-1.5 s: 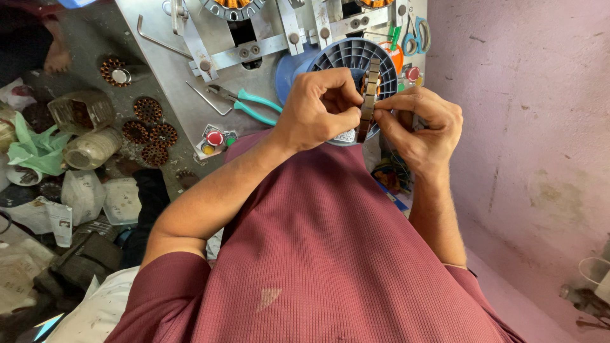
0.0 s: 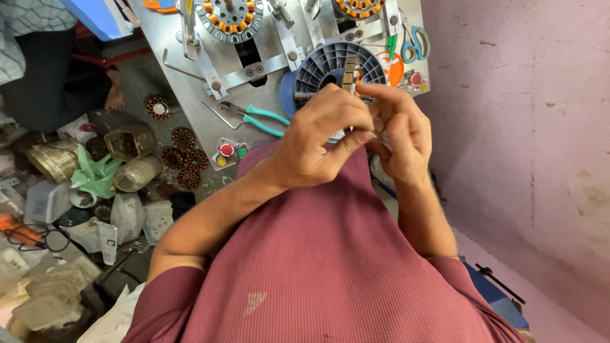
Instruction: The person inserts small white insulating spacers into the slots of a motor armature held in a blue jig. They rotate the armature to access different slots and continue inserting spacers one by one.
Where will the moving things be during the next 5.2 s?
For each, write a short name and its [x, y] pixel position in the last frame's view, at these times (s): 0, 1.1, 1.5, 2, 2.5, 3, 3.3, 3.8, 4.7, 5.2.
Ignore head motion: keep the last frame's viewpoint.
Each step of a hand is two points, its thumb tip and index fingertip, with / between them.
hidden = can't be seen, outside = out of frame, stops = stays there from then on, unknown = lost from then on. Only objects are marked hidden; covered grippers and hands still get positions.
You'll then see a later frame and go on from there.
copper-wound motor armature on shaft: [351, 80] [351, 80] [351, 80] [337, 103] [346, 102] [344, 95] [343, 92] [345, 89] stops
small white insulating spacer: [374, 134] [358, 118] [353, 124] [355, 95] [349, 96] [347, 92] [345, 94] [349, 92] [351, 92] hidden
left hand: [373, 134]/[367, 126] [350, 129]/[350, 114] [344, 130]/[342, 122] [351, 138]/[330, 56] [359, 135]/[346, 58] [361, 131]/[342, 46] [359, 131]/[337, 45] [350, 131]/[338, 52] [333, 99]/[338, 88] [334, 96]/[336, 90]
right hand: [402, 116]/[368, 87] [363, 122]/[374, 116] [356, 129]/[362, 127] [361, 101]/[363, 86] [354, 95]/[356, 87] [354, 95]/[350, 87] [354, 95]/[348, 88] [355, 93]/[358, 86] stops

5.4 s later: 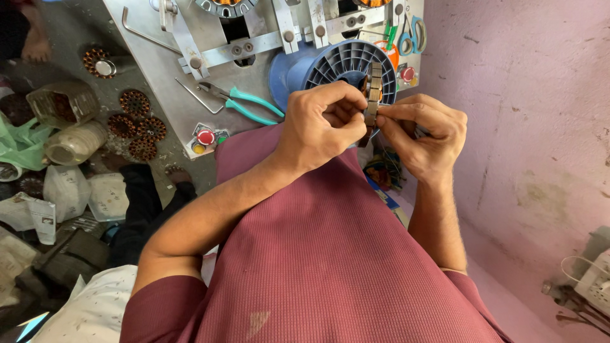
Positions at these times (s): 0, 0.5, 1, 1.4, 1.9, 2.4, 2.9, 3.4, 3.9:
small white insulating spacer: hidden hidden hidden hidden [425, 188] [384, 146] [382, 135] stops
bunch of white spacers: hidden [418, 135] [408, 154] [400, 175] hidden hidden hidden hidden hidden
left hand: [361, 116]/[363, 110] [366, 133]/[363, 113] [412, 173]/[425, 166] [410, 173]/[412, 167] [412, 185]/[423, 182] [380, 138]/[386, 131] [383, 128]/[401, 123] [380, 139]/[379, 135] [381, 146]/[382, 138]
right hand: [380, 115]/[384, 106] [386, 119]/[388, 114] [482, 113]/[415, 112] [446, 112]/[391, 134] [431, 124]/[398, 149] [387, 142]/[401, 145] [371, 144]/[391, 138] [393, 132]/[400, 127] [387, 137]/[397, 132]

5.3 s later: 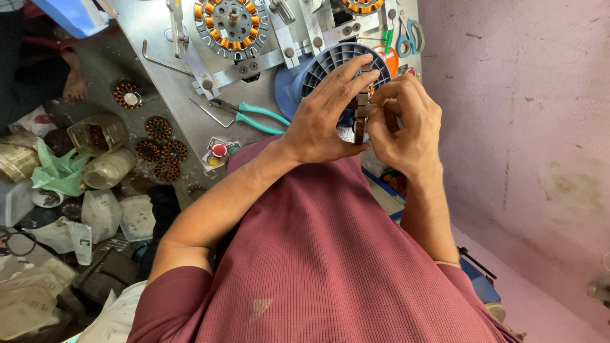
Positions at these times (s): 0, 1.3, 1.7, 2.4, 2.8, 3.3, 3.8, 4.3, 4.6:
copper-wound motor armature on shaft: [362, 103] [360, 98] [358, 99] [349, 89] [355, 84] [354, 89] [355, 92] [360, 100] [359, 87]
bunch of white spacers: hidden hidden hidden [406, 120] [407, 126] [401, 132] hidden hidden hidden
left hand: [372, 140]/[372, 73] [369, 141]/[361, 79] [348, 107]/[347, 99] [337, 102]/[341, 95] [351, 99]/[343, 99] [348, 124]/[344, 97] [354, 135]/[349, 105] [356, 134]/[352, 106] [393, 175]/[392, 160]
right hand: [381, 107]/[381, 99] [368, 110]/[378, 102] [369, 107]/[374, 100] [370, 108]/[371, 99] [371, 109]/[374, 101] [361, 124]/[372, 99] [360, 126]/[371, 103] [375, 120]/[380, 100] [438, 109]/[388, 127]

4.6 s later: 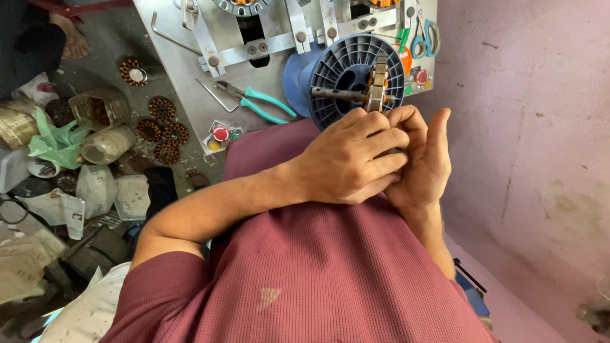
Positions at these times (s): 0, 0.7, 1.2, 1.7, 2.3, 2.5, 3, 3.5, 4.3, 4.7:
small white insulating spacer: hidden [381, 133] [388, 131] [381, 137] [385, 86] [382, 102] [384, 102] [381, 101] [379, 100] hidden
bunch of white spacers: hidden [412, 169] [412, 163] [412, 156] hidden hidden hidden hidden hidden hidden
left hand: [400, 177]/[402, 161] [369, 133]/[369, 116] [383, 135]/[384, 123] [374, 142]/[375, 139] [376, 141]/[388, 49] [377, 137]/[389, 68] [383, 144]/[392, 65] [369, 123]/[362, 92] [365, 115]/[368, 91] [362, 99]/[364, 93]
right hand: [451, 115]/[399, 128] [380, 143]/[398, 144] [392, 133]/[405, 131] [382, 139]/[391, 136] [392, 93]/[398, 81] [391, 106]/[394, 98] [391, 101]/[395, 93] [383, 117]/[393, 96] [377, 101]/[385, 95] [386, 102]/[389, 94]

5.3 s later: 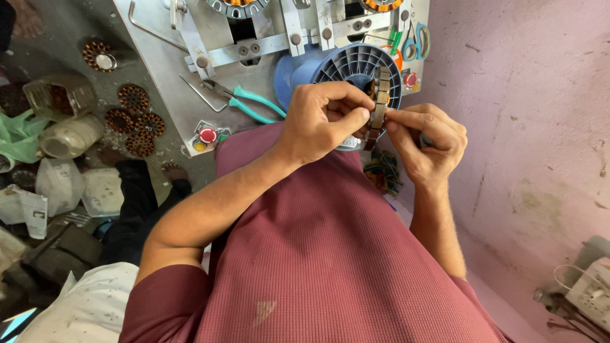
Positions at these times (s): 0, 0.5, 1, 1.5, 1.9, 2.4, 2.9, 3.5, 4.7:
small white insulating spacer: hidden hidden hidden hidden hidden [398, 183] [385, 155] [377, 153] [386, 107]
bunch of white spacers: [426, 140] [420, 143] [414, 147] [411, 155] [389, 178] [388, 172] hidden hidden hidden
left hand: [365, 110]/[371, 107] [371, 109]/[364, 109] [375, 141]/[366, 120] [391, 184]/[398, 164] [386, 184]/[393, 179] [392, 178]/[394, 174] [383, 153]/[378, 144] [374, 153]/[372, 148] [375, 156]/[391, 74]
right hand: [389, 119]/[392, 111] [382, 120]/[386, 113] [387, 125]/[392, 119] [449, 111]/[408, 117] [418, 137]/[375, 147] [415, 140]/[383, 159] [395, 159]/[404, 148] [383, 153]/[383, 149] [389, 113]/[400, 101]

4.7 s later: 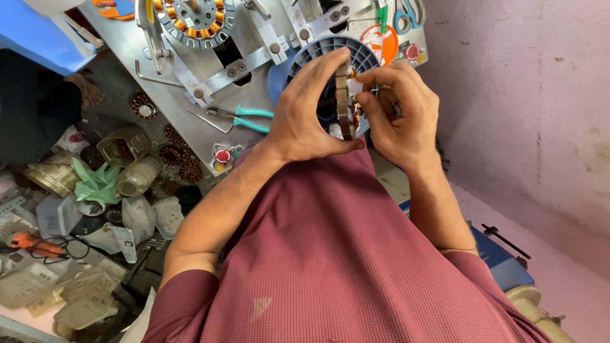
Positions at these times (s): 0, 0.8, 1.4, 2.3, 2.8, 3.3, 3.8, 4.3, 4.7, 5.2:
copper-wound motor armature on shaft: [347, 98] [345, 92] [345, 88] [344, 88] [345, 83] [350, 86] [347, 78] stops
left hand: [361, 140]/[346, 52] [360, 139]/[339, 53] [340, 102]/[339, 88] [336, 98]/[337, 96] [342, 102]/[337, 99] [336, 96]/[343, 89] [344, 91]/[338, 92] [354, 123]/[341, 97] [352, 124]/[339, 97] [370, 154]/[365, 149]
right hand: [361, 92]/[366, 78] [361, 103]/[364, 81] [361, 94]/[370, 83] [363, 95]/[364, 90] [369, 94]/[369, 91] [375, 97]/[378, 90] [369, 99]/[369, 91] [359, 125]/[373, 92] [352, 121]/[369, 89] [418, 147]/[373, 98]

